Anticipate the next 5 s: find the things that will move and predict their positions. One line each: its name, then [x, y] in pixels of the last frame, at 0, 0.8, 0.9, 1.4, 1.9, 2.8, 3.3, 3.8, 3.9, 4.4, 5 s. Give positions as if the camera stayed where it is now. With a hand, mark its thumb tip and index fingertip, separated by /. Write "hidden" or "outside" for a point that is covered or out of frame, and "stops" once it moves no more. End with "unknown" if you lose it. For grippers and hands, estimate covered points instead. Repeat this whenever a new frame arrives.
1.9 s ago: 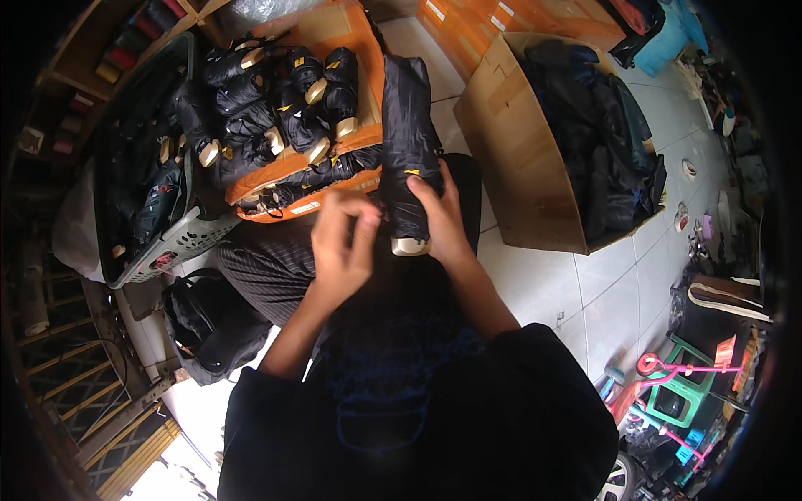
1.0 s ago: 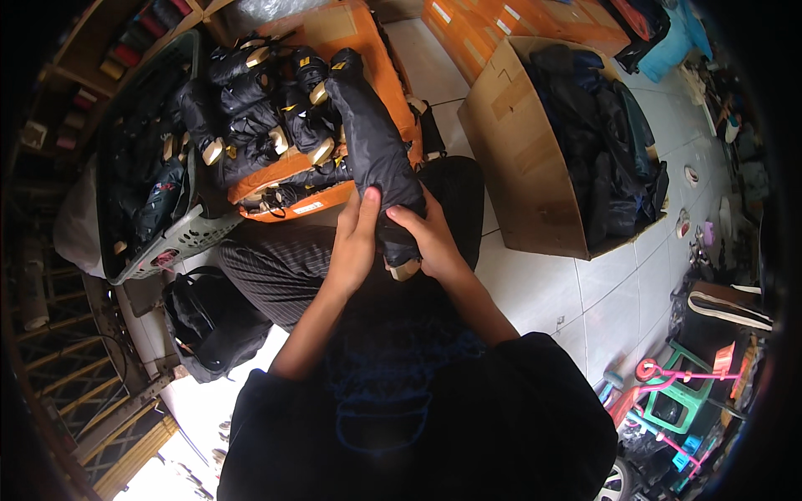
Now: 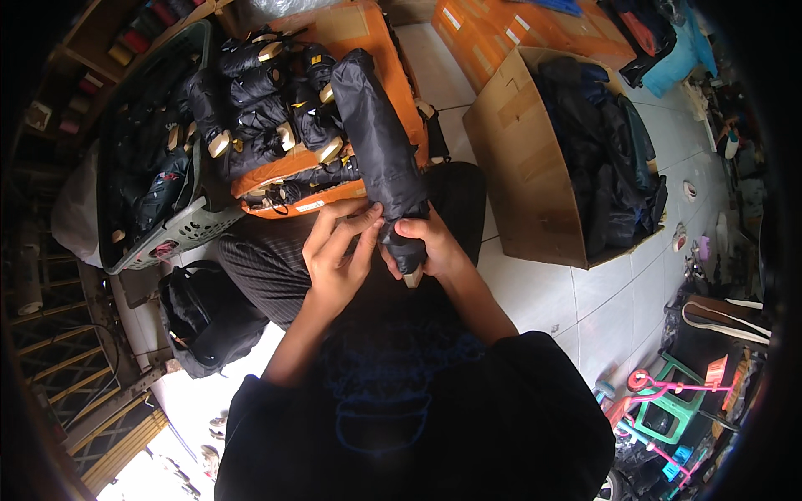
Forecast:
black folded umbrella in a fabric sleeve: [382, 157] [360, 157] [357, 156] [328, 154] [331, 145] [389, 130] [395, 142] [338, 142] [338, 137] [326, 146] [315, 148]
left hand: [377, 220]/[374, 213] [313, 159]/[346, 143] [359, 166]/[364, 152] [318, 187]/[345, 156] [355, 197]/[305, 156] [377, 197]/[376, 183] [356, 172]/[351, 146] [350, 157]/[381, 130] [369, 162]/[385, 140] [372, 171]/[378, 151] [359, 191]/[374, 152]
right hand: [400, 220]/[376, 211] [377, 208]/[379, 173] [373, 206]/[378, 176] [375, 226]/[371, 190] [375, 208]/[377, 178] [399, 197]/[413, 170] [440, 183]/[381, 185] [381, 203]/[369, 196] [382, 202]/[369, 195] [368, 220]/[375, 194] [372, 226]/[378, 194]

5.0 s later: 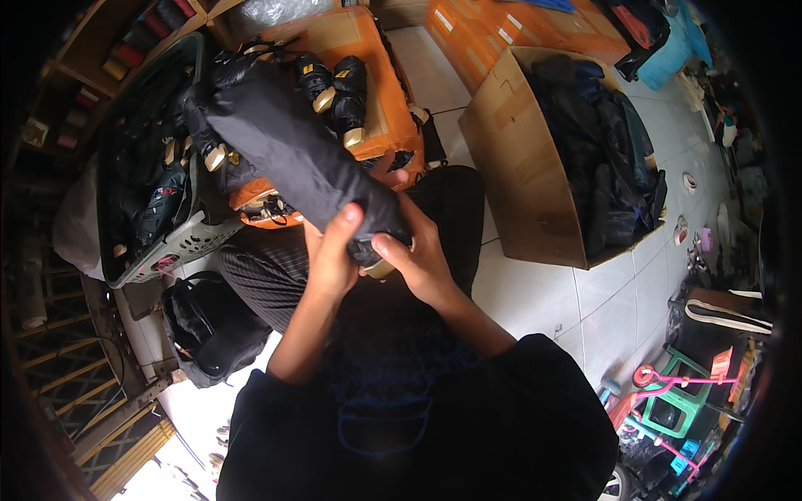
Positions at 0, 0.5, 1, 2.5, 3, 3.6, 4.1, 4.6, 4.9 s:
black folded umbrella in a fabric sleeve: [307, 163] [296, 172] [294, 189] [345, 180] [453, 116] [452, 128] stops
black folded umbrella with a yellow tag: [350, 96] [350, 96] [350, 96] [350, 96] [350, 96] [350, 96] [352, 79] [324, 81] [346, 123]
black fabric umbrella sleeve: hidden hidden hidden hidden hidden hidden hidden [625, 201] [609, 191]
left hand: [352, 206]/[367, 163] [356, 207]/[361, 171] [322, 222]/[333, 167] [357, 176]/[354, 153] [385, 204]/[391, 185] [366, 79]/[334, 63] [360, 85]/[346, 62] [283, 60]/[304, 49] [301, 109]/[342, 79]
right hand: [367, 238]/[372, 205] [367, 235]/[379, 204] [349, 246]/[382, 211] [367, 248]/[383, 198] [443, 136]/[466, 129] [446, 153]/[459, 138] [609, 184]/[615, 174] [643, 216]/[647, 211] [614, 218]/[617, 212]

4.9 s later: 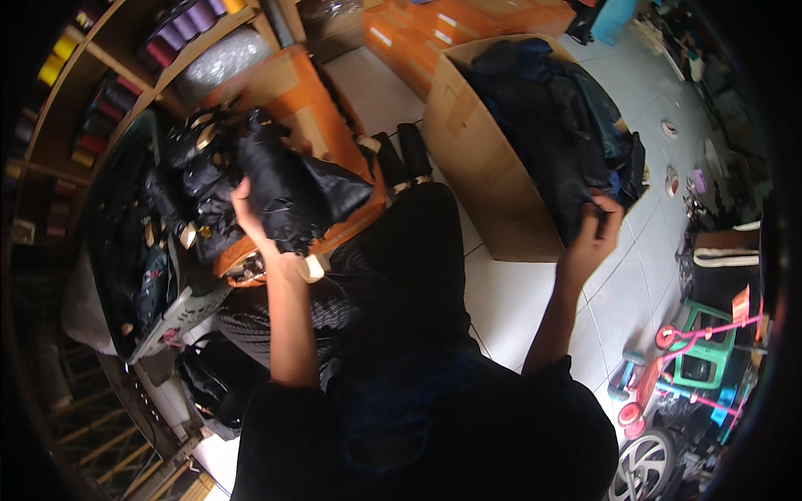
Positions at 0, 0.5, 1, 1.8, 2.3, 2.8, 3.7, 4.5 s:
black folded umbrella with a yellow tag: [282, 190] [324, 243] [389, 238] [387, 254] [390, 255] [398, 253] [384, 245] [369, 290]
black fabric umbrella sleeve: [576, 175] [415, 224] [412, 229] stops
left hand: [242, 184]/[275, 140] [297, 225]/[314, 193] [350, 233]/[360, 213] [370, 255]/[363, 252] [368, 251]/[355, 244] [382, 256]/[378, 251] [364, 248]/[356, 255] [363, 225]/[362, 231]
right hand: [587, 203]/[588, 197] [424, 256]/[424, 238] [383, 263]/[376, 220] [401, 262]/[381, 238] [405, 236]/[377, 238] [404, 237]/[380, 229] [375, 257]/[390, 224] [375, 309]/[370, 269]

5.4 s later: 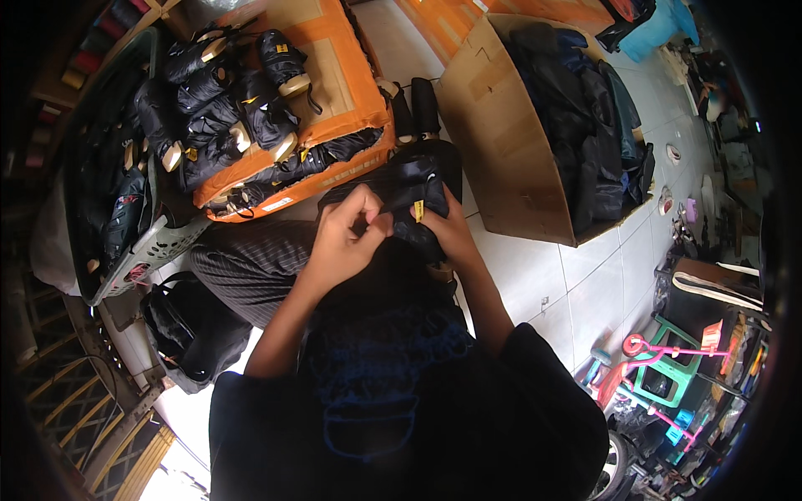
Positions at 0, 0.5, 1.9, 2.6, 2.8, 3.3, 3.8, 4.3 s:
black folded umbrella with a yellow tag: [420, 210] [431, 204] [411, 205] [392, 211] [392, 211] [406, 199] [404, 205] [403, 198]
left hand: [388, 216]/[373, 218] [380, 218]/[375, 213] [374, 220]/[364, 229] [366, 214]/[363, 220] [364, 213]/[363, 218] [370, 224]/[364, 215] [367, 215]/[367, 204] [352, 214]/[350, 204]
right hand: [415, 208]/[419, 185] [427, 191]/[423, 184] [404, 199]/[402, 182] [399, 195]/[385, 176] [402, 192]/[385, 183] [420, 182]/[401, 165] [413, 189]/[391, 181] [421, 179]/[394, 173]

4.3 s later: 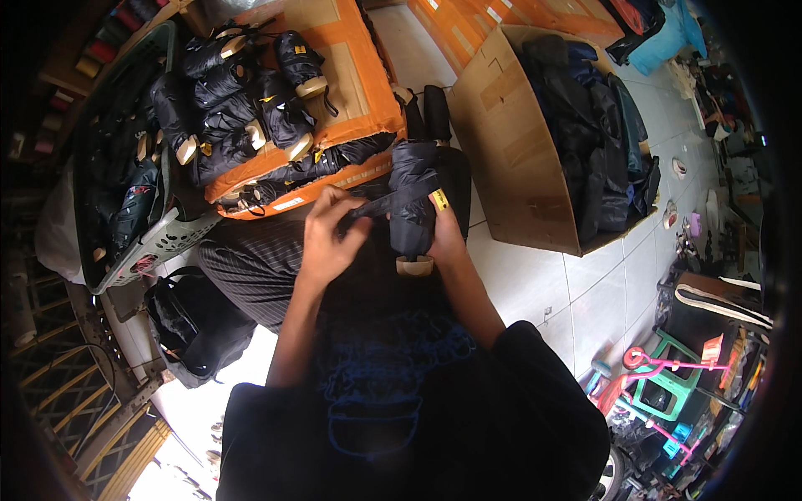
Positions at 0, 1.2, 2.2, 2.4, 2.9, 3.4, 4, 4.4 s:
black folded umbrella with a yellow tag: [414, 203] [389, 215] [357, 253] [351, 256] [342, 260] [357, 262] [355, 266] [376, 283]
left hand: [363, 216]/[362, 206] [371, 206]/[358, 200] [350, 262]/[363, 251] [337, 259]/[355, 249] [320, 254]/[344, 250] [331, 254]/[340, 248] [354, 264]/[354, 245] [379, 305]/[367, 262]
right hand: [431, 185]/[405, 178] [400, 196]/[389, 178] [366, 263]/[372, 237] [387, 240]/[382, 245] [401, 240]/[407, 244] [422, 251]/[426, 256] [445, 255]/[448, 260] [446, 274]/[447, 276]

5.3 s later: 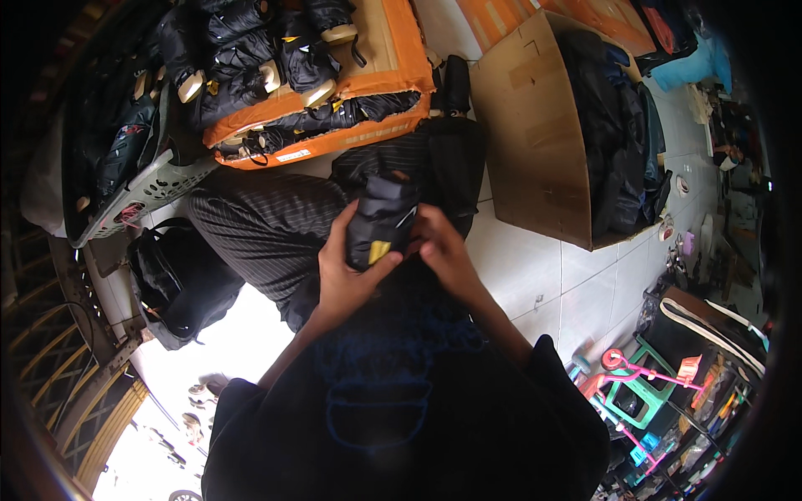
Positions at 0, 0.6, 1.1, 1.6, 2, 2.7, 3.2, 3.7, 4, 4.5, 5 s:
black folded umbrella with a yellow tag: [382, 223] [401, 231] [403, 225] [403, 219] [403, 218] [380, 218] [382, 243] [381, 225] [363, 183] [342, 196] [341, 161]
left hand: [391, 257]/[361, 204] [368, 243]/[361, 224] [351, 258]/[349, 253] [374, 238]/[359, 223] [349, 231]/[348, 229] [366, 225]/[375, 218] [380, 245]/[371, 212] [349, 216]/[370, 218] [351, 183]/[367, 184] [314, 183]/[349, 189] [359, 172]/[334, 162]
right hand: [411, 245]/[413, 205] [388, 258]/[391, 213] [392, 241]/[398, 210] [388, 238]/[397, 201] [392, 232]/[401, 194] [366, 250]/[375, 197] [372, 285]/[391, 219] [369, 253]/[389, 201] [352, 218]/[367, 171] [395, 177]/[402, 182] [386, 181]/[397, 186]

